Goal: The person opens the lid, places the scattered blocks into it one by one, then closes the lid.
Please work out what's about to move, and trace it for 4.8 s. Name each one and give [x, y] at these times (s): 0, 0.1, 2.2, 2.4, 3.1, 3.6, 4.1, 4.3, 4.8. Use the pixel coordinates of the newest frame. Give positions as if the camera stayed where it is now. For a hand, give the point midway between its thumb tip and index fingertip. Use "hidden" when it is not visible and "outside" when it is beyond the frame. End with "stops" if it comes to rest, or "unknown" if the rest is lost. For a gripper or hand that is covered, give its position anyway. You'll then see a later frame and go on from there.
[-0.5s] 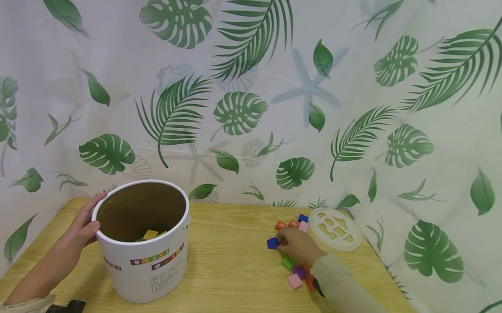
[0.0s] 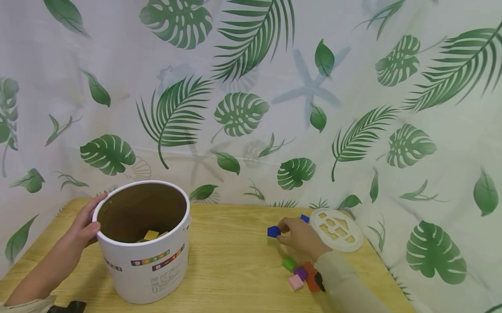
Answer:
blue pentagon block: [273, 231] [273, 227] [149, 208] [146, 209] [147, 214] [149, 221] hidden hidden hidden
right hand: [283, 227] [282, 224] [171, 204] [169, 207] [169, 210] [169, 211] [168, 212] [167, 211] [171, 212]

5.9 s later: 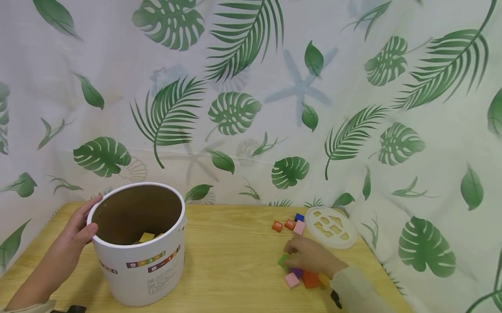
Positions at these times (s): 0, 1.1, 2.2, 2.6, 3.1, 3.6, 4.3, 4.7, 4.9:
green block: [283, 261] [279, 243] [233, 205] [191, 198] [147, 205] [136, 221] hidden hidden hidden
right hand: [288, 250] [286, 237] [245, 203] [208, 196] [171, 203] [159, 210] [157, 214] [158, 212] [159, 209]

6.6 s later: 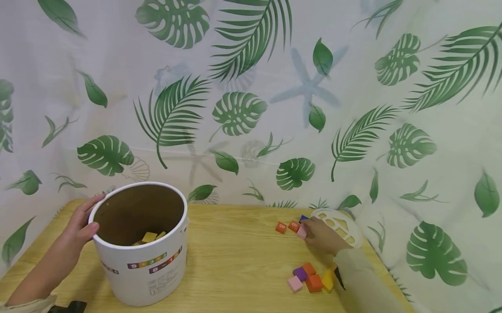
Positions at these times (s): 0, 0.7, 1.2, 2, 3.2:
long pink block: [302, 231] [301, 235] [300, 238] [273, 221] [156, 213]
right hand: [306, 224] [307, 226] [308, 233] [284, 218] [177, 203]

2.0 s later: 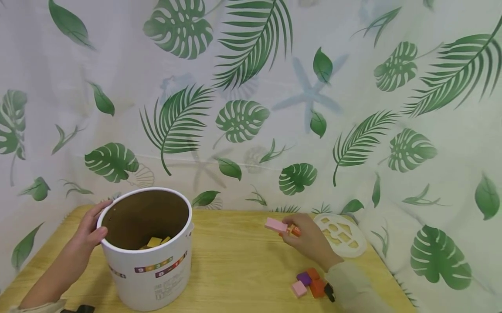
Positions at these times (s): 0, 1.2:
long pink block: [276, 225] [163, 218]
right hand: [287, 222] [183, 208]

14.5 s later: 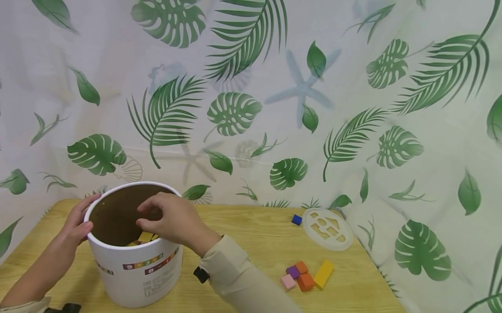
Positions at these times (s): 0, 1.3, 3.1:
right hand: [157, 212] [269, 204] [304, 249]

